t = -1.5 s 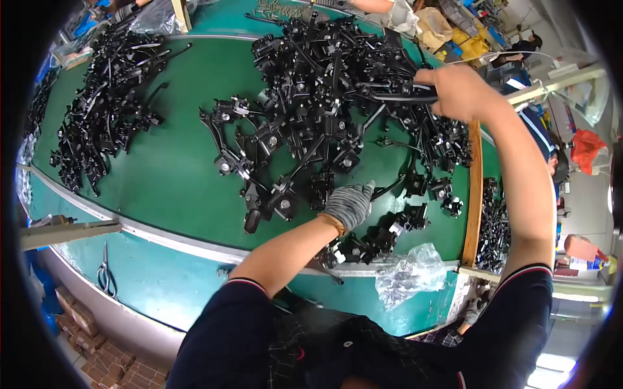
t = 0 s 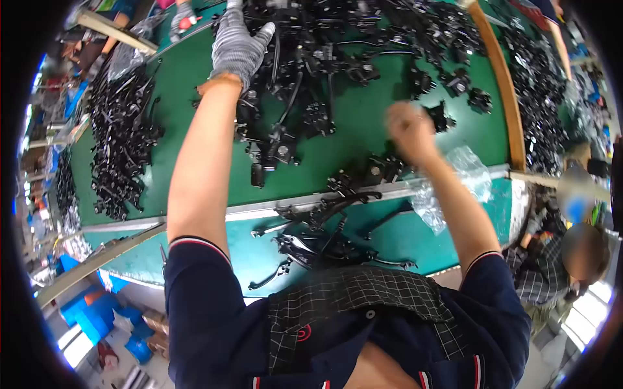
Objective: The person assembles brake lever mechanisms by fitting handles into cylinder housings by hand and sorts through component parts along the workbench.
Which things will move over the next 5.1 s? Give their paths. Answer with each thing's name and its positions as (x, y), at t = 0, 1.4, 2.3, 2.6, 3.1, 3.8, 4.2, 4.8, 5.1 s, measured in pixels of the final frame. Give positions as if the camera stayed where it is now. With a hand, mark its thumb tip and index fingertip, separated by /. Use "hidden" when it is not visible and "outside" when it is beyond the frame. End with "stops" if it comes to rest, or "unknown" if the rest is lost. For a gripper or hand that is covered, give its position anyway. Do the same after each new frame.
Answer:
bunch of black lever handles: hidden (416, 39) (416, 52) (435, 72) (321, 178) (314, 183) (314, 183) hidden hidden
bunch of black lever handles: hidden hidden hidden hidden (464, 130) (454, 110) (475, 104) (324, 269) hidden
left hand: (268, 31)/(239, 1) (322, 104)/(299, 83) (320, 106)/(295, 82) (308, 171)/(281, 143) (260, 200)/(252, 184) (297, 204)/(278, 190) (295, 205)/(276, 193) (298, 271)/(293, 254) unknown
right hand: (393, 126)/(393, 117) (415, 61)/(442, 45) (419, 76)/(431, 61) (434, 100)/(440, 85) (330, 218)/(317, 208) (460, 135)/(461, 115) (476, 107)/(486, 103) (332, 272)/(327, 260) unknown

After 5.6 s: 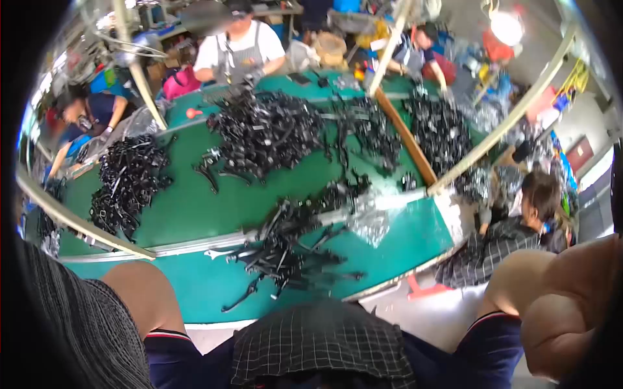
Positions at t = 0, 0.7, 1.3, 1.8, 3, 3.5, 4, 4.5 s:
black brake lever assembly: hidden (397, 140) (353, 138) (336, 138) hidden hidden hidden hidden
right hand: (556, 320)/(581, 303) (376, 181)/(372, 170) (359, 139)/(358, 135) (359, 149)/(360, 139) (348, 178)/(349, 165) (355, 307)/(363, 313) (348, 222)/(353, 216) (352, 196)/(354, 197)

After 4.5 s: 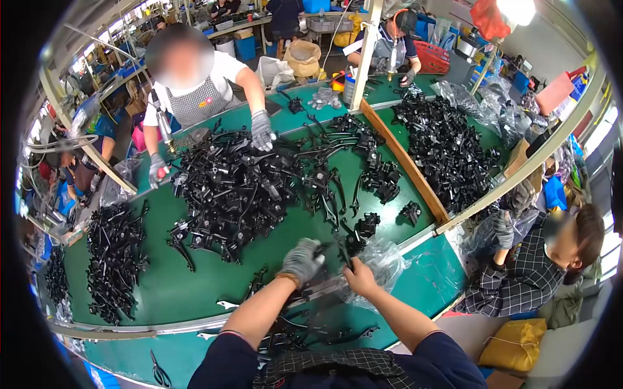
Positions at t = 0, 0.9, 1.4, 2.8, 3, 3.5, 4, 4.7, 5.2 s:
black brake lever assembly: (316, 258) (291, 371) (299, 361) (311, 378) (310, 371) (301, 352) (304, 357) (292, 352) (292, 376)
left hand: (320, 259)/(316, 244) (280, 364)/(287, 361) (291, 352)/(299, 349) (286, 378)/(299, 373) (299, 375)/(304, 366) (292, 355)/(303, 357) (303, 354)/(311, 356) (283, 345)/(294, 345) (292, 363)/(302, 366)
right hand: (342, 267)/(346, 263) (319, 371)/(323, 360) (342, 305)/(353, 306) (315, 378)/(338, 369) (311, 382)/(330, 370) (351, 309)/(358, 304) (348, 300)/(358, 294) (341, 326)/(343, 323) (301, 378)/(299, 376)

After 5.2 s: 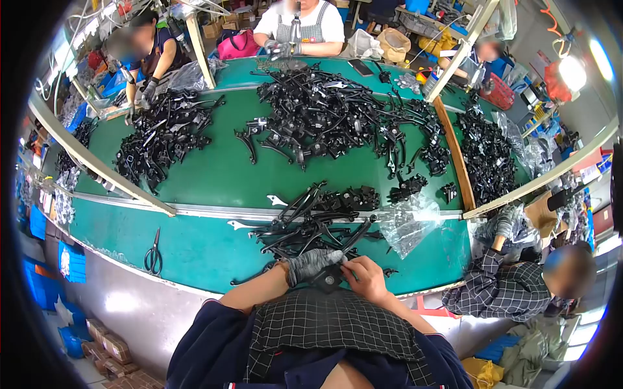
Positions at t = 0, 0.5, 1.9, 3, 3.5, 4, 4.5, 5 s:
black brake lever assembly: (334, 267) (342, 281) hidden hidden hidden hidden hidden hidden
black cylinder housing: hidden hidden (339, 227) (336, 234) (341, 271) (335, 253) (337, 262) (347, 272)
black lever handle: hidden hidden hidden (383, 239) (376, 254) (364, 222) (362, 227) (369, 236)
left hand: (340, 253)/(344, 263) (347, 274)/(345, 279) (345, 231)/(345, 226) (336, 229)/(333, 217) (358, 252)/(362, 263) (341, 235)/(345, 248) (346, 241)/(349, 253) (354, 246)/(356, 259)
right hand: (343, 270)/(345, 265) (343, 283)/(357, 268) (381, 180)/(382, 180) (405, 244)/(400, 240) (382, 248)/(375, 250) (390, 228)/(401, 225) (392, 237)/(397, 235) (376, 250)/(376, 243)

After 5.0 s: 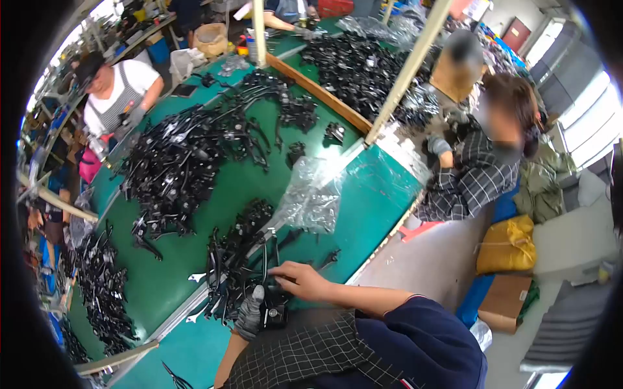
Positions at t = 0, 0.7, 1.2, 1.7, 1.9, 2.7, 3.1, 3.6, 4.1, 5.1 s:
black cylinder housing: (274, 311) (276, 301) (271, 333) (270, 317) (225, 282) hidden hidden hidden hidden hidden
black lever handle: (267, 265) (278, 249) (276, 286) (297, 294) (241, 261) hidden hidden hidden hidden hidden
black cylinder housing: hidden hidden hidden hidden hidden (223, 210) (227, 275) (252, 309) (274, 319) (253, 309)
black lever handle: hidden hidden hidden (259, 155) (259, 155) (259, 155) (269, 156) (278, 265) (297, 267) (247, 267)
left hand: (258, 288)/(276, 291) (267, 272)/(283, 276) (274, 309)/(285, 299) (261, 309)/(270, 294) (215, 279)/(225, 267) (231, 217)/(221, 200) (223, 265)/(229, 257) (247, 286)/(262, 282) (277, 306)/(285, 302) (243, 293)/(260, 292)
right hand: (285, 271)/(280, 264) (288, 282)/(289, 277) (274, 322)/(273, 302) (279, 312)/(295, 298) (263, 262)/(262, 249) (252, 165)/(260, 160) (275, 166)/(281, 165) (288, 248)/(293, 250) (293, 243)/(298, 255) (304, 235)/(310, 229)

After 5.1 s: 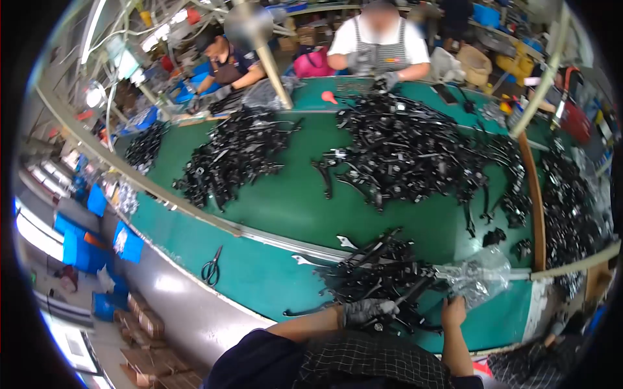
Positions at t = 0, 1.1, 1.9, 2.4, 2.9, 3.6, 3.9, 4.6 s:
black cylinder housing: (382, 319) (379, 349) (388, 337) (396, 306) (412, 154) hidden hidden hidden
black lever handle: (414, 290) (427, 323) (426, 337) (426, 313) hidden hidden hidden hidden
black lever handle: (468, 219) (468, 219) (468, 219) (468, 219) (469, 211) (487, 222) (417, 288) (468, 277)
black cylinder housing: hidden hidden hidden hidden hidden (400, 267) (395, 294) (360, 339)
left hand: (393, 305)/(398, 313) (388, 355)/(402, 342) (397, 327)/(397, 338) (395, 295)/(405, 293) (407, 160)/(399, 142) (395, 280)/(400, 269) (404, 280)/(418, 288) (368, 340)/(379, 334)
right hand: (448, 299)/(454, 298) (394, 350)/(404, 343) (393, 353)/(415, 339) (396, 311)/(414, 314) (468, 219)/(474, 215) (474, 234)/(490, 222) (395, 315)/(412, 277) (477, 267)/(471, 272)

